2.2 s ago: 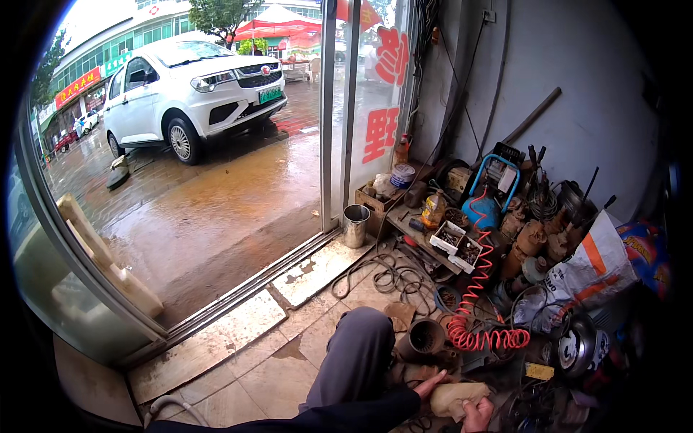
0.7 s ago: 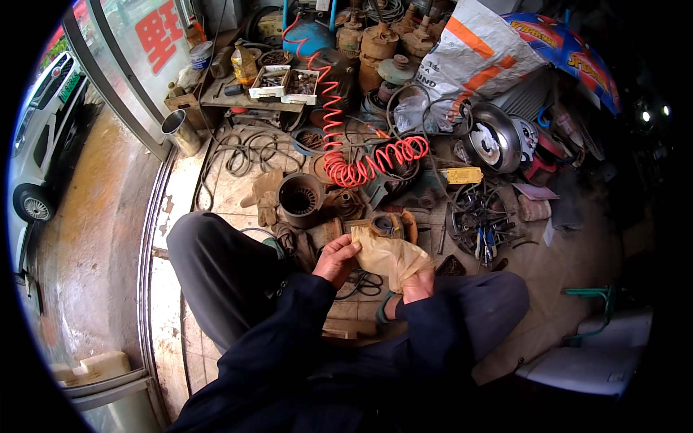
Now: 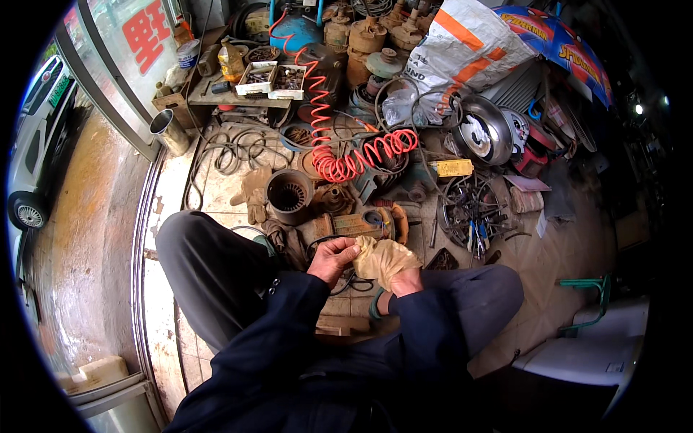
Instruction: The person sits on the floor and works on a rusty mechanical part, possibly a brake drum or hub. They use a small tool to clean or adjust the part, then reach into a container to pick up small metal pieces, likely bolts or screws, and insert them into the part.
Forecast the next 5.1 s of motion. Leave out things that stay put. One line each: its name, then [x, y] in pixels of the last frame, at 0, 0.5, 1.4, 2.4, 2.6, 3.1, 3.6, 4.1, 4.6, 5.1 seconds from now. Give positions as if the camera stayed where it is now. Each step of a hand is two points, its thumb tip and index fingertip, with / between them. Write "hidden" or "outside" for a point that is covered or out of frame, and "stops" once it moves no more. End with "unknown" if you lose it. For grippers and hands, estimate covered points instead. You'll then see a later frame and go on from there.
tan plastic bag: [384, 260] [384, 260] [355, 272] [341, 260] stops
small yellow wire sleeve: hidden hidden [376, 266] [388, 224] stops
left hand: [357, 248]/[362, 244] [357, 250]/[361, 251] [332, 259]/[339, 257] [383, 239]/[377, 226] [384, 238]/[379, 227] [387, 232]/[381, 222] stops
right hand: [386, 250]/[379, 239] [379, 255]/[375, 246] [366, 268]/[367, 263] [391, 232]/[391, 225] [391, 231]/[390, 226] [392, 221]/[397, 222] [389, 221]/[392, 222] stops

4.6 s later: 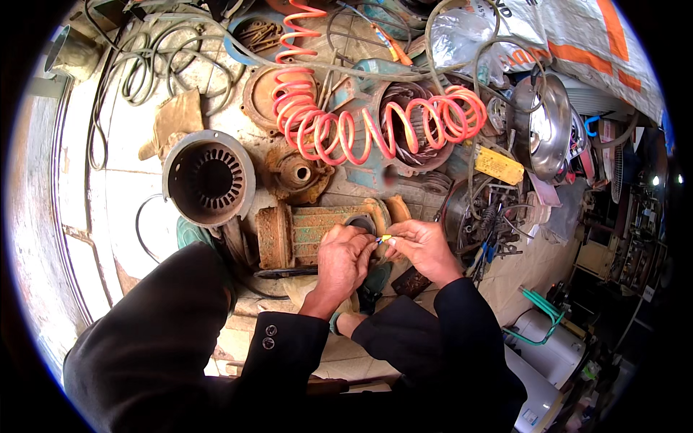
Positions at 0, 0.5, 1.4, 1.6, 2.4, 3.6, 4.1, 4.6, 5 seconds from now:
rusty round cover with black cable: hidden hidden hidden hidden hidden [365, 266] [351, 244] [352, 248] [387, 243]
left hand: [371, 247]/[371, 239] [372, 247]/[372, 239] [371, 248]/[371, 241] [373, 248]/[373, 241] [371, 248]/[370, 242] [348, 236]/[352, 227] [311, 262]/[310, 252] [309, 279]/[307, 274] [344, 332]/[343, 322]
right hand: [389, 241]/[385, 232] [385, 241]/[384, 237] [381, 237]/[383, 241] [379, 232]/[391, 243] [379, 240]/[380, 239] [403, 244]/[398, 248] [338, 249]/[350, 246] [336, 254]/[350, 255] [379, 258]/[394, 259]

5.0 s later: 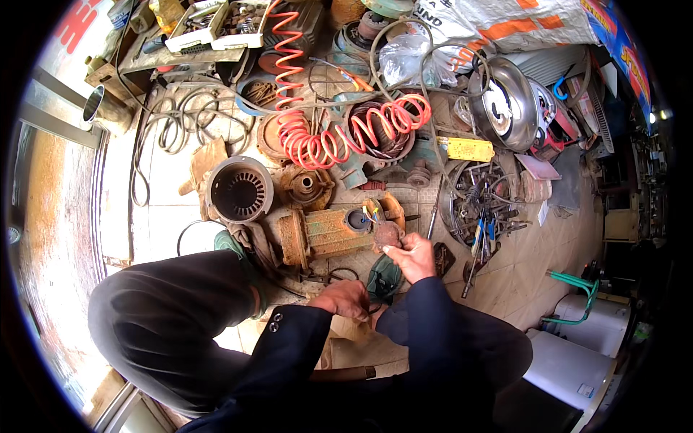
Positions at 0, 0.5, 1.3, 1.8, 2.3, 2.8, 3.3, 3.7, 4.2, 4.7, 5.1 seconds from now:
rusty round cover with black cable: [388, 235] [388, 228] [391, 221] [386, 209] [377, 209] [367, 219] [366, 222] [375, 214] [373, 218] [362, 224] [361, 222]
left hand: [363, 318]/[362, 311] [349, 219]/[363, 199] [353, 225]/[358, 216] [360, 227]/[359, 220] [358, 230]/[358, 223] [350, 234]/[348, 225] [351, 236]/[343, 218] [356, 231]/[349, 223] [354, 228]/[351, 223] [340, 227]/[339, 214] [357, 242]/[349, 205]
right hand: [383, 249]/[397, 248] [399, 235]/[404, 220] [402, 224]/[400, 212] [398, 209]/[402, 221] [386, 210]/[392, 210] [379, 220]/[381, 211] [378, 223]/[380, 214] [381, 217]/[391, 223] [381, 221]/[387, 219] [375, 228]/[382, 216] [376, 227]/[383, 218]

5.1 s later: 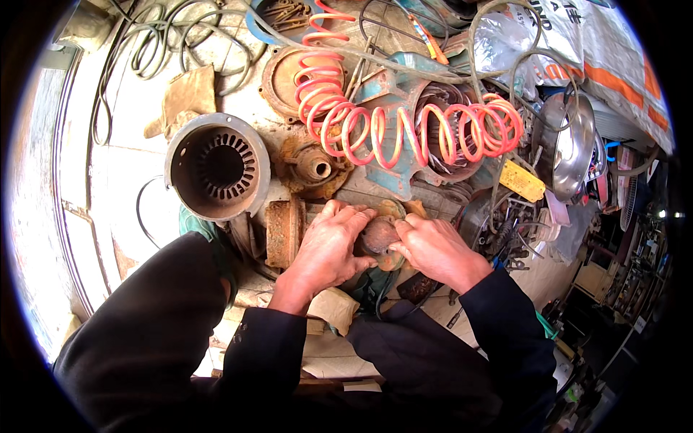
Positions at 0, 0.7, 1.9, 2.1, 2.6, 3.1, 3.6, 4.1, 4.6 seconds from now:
rusty round cover with black cable: [379, 236] [376, 251] [371, 271] [371, 270] [364, 266] [361, 264] [363, 264] [374, 241] [375, 234]
left hand: [367, 260]/[372, 211] [370, 273]/[374, 234] [357, 289]/[357, 249] [358, 287]/[359, 249] [361, 280]/[362, 249] [346, 272]/[358, 240] [338, 259]/[356, 236] [315, 224]/[316, 212] [319, 221]/[321, 204]
right hand: [396, 248]/[407, 236] [398, 259]/[404, 251] [390, 281]/[394, 268] [390, 283]/[395, 266] [378, 287]/[377, 254] [381, 272]/[372, 245] [379, 270]/[372, 243] [384, 262]/[374, 222] [385, 253]/[375, 212]

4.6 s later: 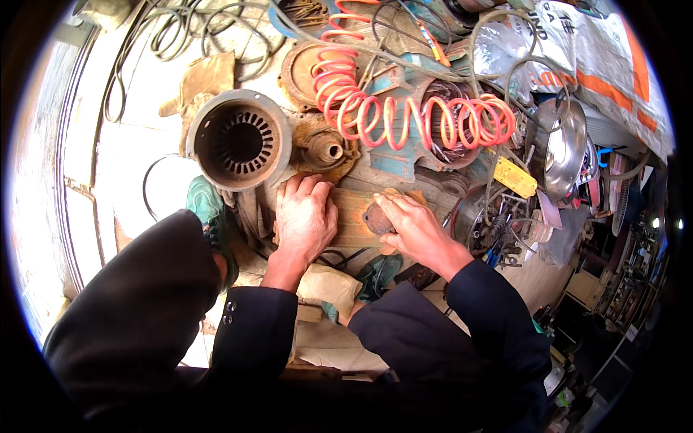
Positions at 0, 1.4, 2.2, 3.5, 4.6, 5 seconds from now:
rusty pump motor body: [349, 215] [347, 213] [347, 214] [348, 209] [367, 218] [363, 217]
rusty round cover with black cable: [379, 218] [377, 213] [376, 213] [385, 208] [364, 206] [353, 201]
small black tray of bolts: [417, 276] [417, 276] [417, 276] [435, 281] [403, 271] [406, 262]
left hand: [327, 203]/[330, 186] [375, 234]/[375, 195] [365, 232]/[372, 196] [376, 217]/[377, 198] [356, 220]/[354, 206] [348, 222]/[350, 193]
right hand: [387, 237]/[380, 197] [383, 235]/[383, 187] [392, 230]/[388, 203] [404, 243]/[408, 245] [399, 291]/[399, 294] [410, 280]/[414, 274]

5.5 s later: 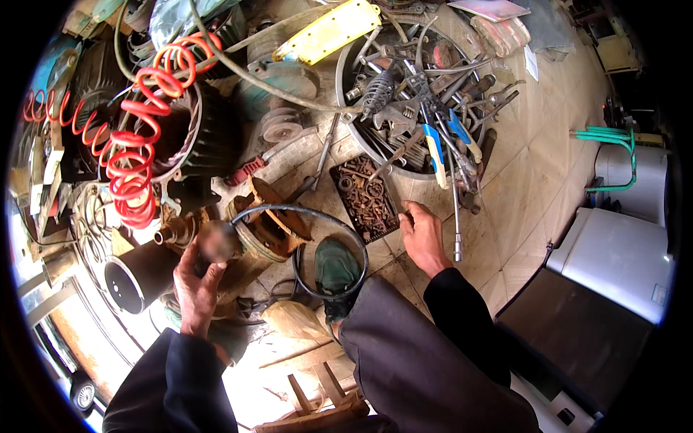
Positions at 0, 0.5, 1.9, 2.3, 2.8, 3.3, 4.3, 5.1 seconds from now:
small black tray of bolts: [365, 198] [365, 198] [365, 198] [365, 198] [365, 198] [365, 198] [395, 216] [394, 221]
right hand: [403, 214]/[405, 201] [398, 228]/[399, 217] [375, 221]/[377, 192] [377, 217]/[380, 197] [371, 205]/[372, 180] [370, 221]/[370, 200] [386, 227]/[384, 205] [404, 226]/[408, 219]

